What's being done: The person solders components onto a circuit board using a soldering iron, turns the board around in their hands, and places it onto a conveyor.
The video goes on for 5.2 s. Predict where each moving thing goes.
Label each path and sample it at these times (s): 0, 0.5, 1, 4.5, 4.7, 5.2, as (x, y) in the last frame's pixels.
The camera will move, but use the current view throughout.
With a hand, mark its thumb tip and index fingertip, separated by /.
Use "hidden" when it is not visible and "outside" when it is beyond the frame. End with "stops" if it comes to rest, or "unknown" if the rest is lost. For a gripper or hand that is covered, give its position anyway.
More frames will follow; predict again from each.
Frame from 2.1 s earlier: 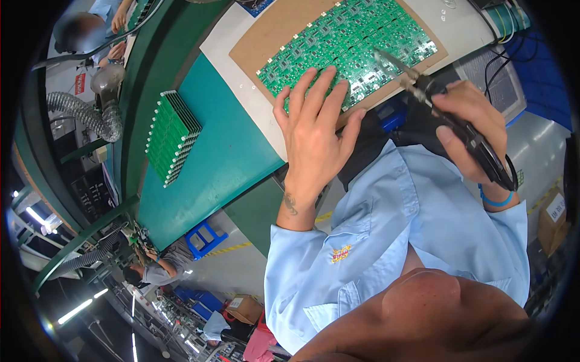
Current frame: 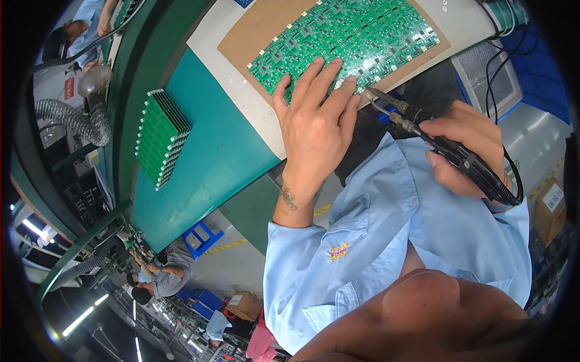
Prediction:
black soldering iron: (446, 149) (445, 146) (450, 148) (428, 162) (432, 156) (424, 158)
right hand: (427, 158)/(421, 128) (424, 155)/(417, 124) (429, 158)/(422, 126) (410, 169)/(400, 140) (416, 165)/(405, 137) (411, 169)/(399, 140)

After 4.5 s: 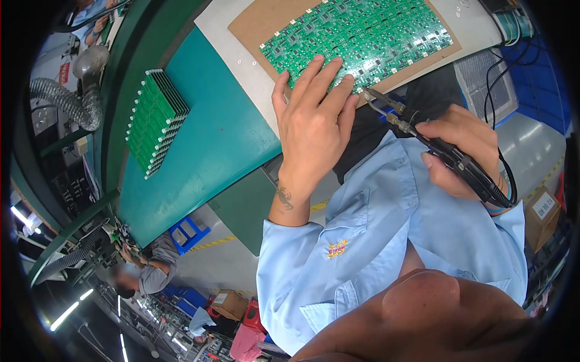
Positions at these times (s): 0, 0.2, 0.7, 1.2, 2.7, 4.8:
black soldering iron: (444, 152) (448, 146) (441, 148) (428, 162) stops
right hand: (425, 160)/(419, 129) (430, 156)/(424, 126) (426, 159)/(418, 128) (411, 170)/(400, 142) (410, 170)/(400, 142) (408, 166)/(399, 140)

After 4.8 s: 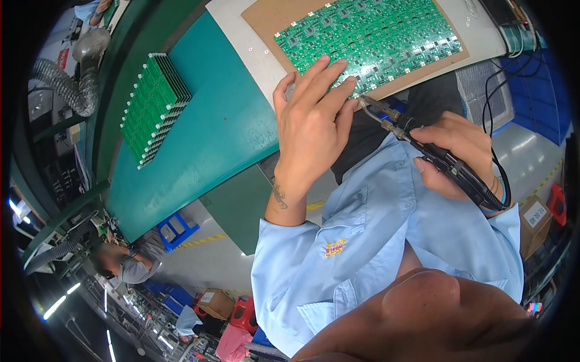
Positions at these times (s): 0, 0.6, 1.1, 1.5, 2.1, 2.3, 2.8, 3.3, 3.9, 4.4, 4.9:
green circuit board panel: (368, 42) (373, 36) (376, 36) stops
black soldering iron: (437, 156) (497, 67) (495, 31) (495, 32) (493, 33) (494, 33) (493, 32) (479, 44) (478, 45) (486, 53) (472, 78)
brown cardboard sheet: (357, 35) (357, 35) (357, 35) (357, 35) (357, 35) (357, 35) (357, 35) (356, 27) (362, 26) (369, 23) (367, 30)
left hand: (349, 105)/(353, 87) (351, 106)/(355, 87) (351, 106)/(353, 86) (393, 112)/(378, 76) unknown
right hand: (418, 163)/(413, 136) (471, 65)/(473, 34) (477, 19)/(478, 1) (478, 18)/(485, 2) (478, 17)/outside (476, 17)/(481, 0) (475, 20)/(482, 2) (456, 60)/(465, 25) (454, 62)/(464, 27) (462, 59)/(475, 30) (451, 92)/(454, 57)

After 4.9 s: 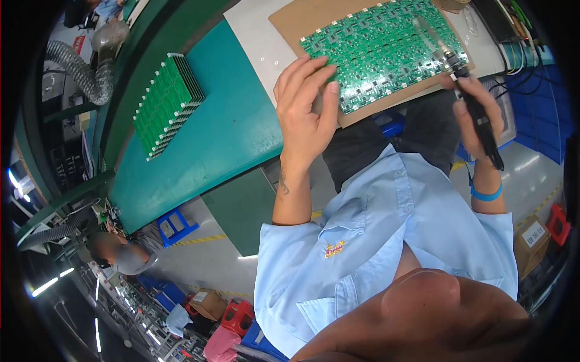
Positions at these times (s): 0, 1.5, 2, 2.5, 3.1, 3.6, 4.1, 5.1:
black soldering iron: (468, 94) (425, 163) (424, 163) (424, 164) (440, 156) (431, 164) (435, 164) (491, 52)
left hand: (337, 89)/(336, 71) (350, 116)/(358, 100) stops
right hand: (448, 107)/(452, 74) (412, 171)/(404, 146) (411, 171)/(403, 145) (411, 172)/(402, 146) (424, 166)/(421, 140) (411, 169)/(408, 143) (414, 170)/(409, 142) (474, 34)/(477, 13)

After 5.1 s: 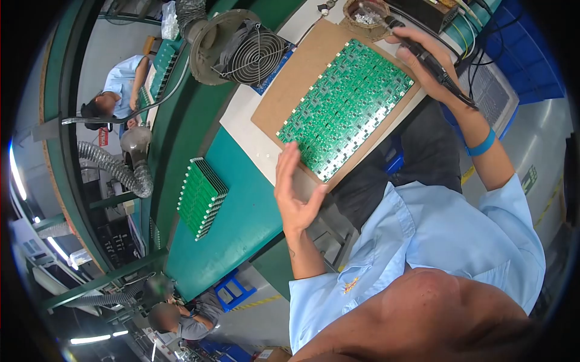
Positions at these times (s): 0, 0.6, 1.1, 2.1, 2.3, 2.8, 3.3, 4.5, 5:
green circuit board panel: (345, 109) (323, 112) (327, 135) (352, 147) (352, 147) (350, 146) (349, 147) (207, 189) (164, 139)
black soldering iron: (424, 58) (420, 68) (416, 74) (420, 79) (420, 79) (420, 78) (421, 77) (397, 63) (449, 62)
left hand: (325, 180)/(310, 153) (282, 181)/(253, 175) (280, 186)/(269, 187) (302, 197)/(290, 188) (303, 199)/(293, 189) (301, 197)/(292, 189) (299, 198)/(291, 188) (205, 248)/(203, 247) (154, 165)/(156, 161)
right hand: (402, 51)/(393, 28) (393, 77)/(387, 43) (392, 86)/(387, 49) (402, 99)/(399, 61) (402, 101)/(400, 62) (402, 101)/(400, 62) (400, 100)/(399, 61) (378, 89)/(376, 48) (434, 66)/(437, 39)

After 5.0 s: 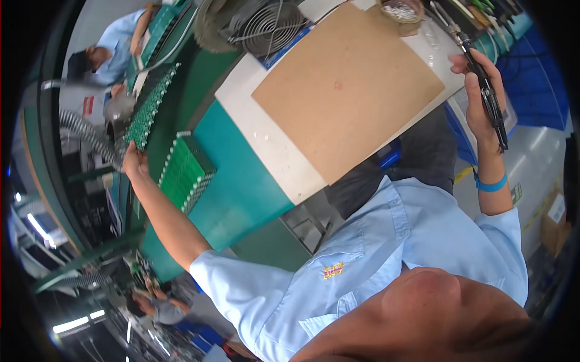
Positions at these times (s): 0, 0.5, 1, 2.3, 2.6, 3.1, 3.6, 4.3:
green circuit board panel: (150, 109) (173, 89) stops
black soldering iron: (479, 74) (446, 16) (419, 13) stops
left hand: (136, 136)/(138, 132) (150, 109)/(154, 110) (172, 109)/(165, 110) (220, 44)/(219, 41) (222, 44)/(221, 42) (217, 45)/(217, 42) (221, 50)/(215, 41) (261, 85)/(246, 74)
right hand: (460, 74)/(469, 49) (470, 32)/(446, 12) (445, 16)/(416, 14) (411, 73)/(395, 66) (410, 73)/(395, 66) (408, 75)/(394, 65) (407, 76)/(392, 66) (403, 111)/(406, 82)

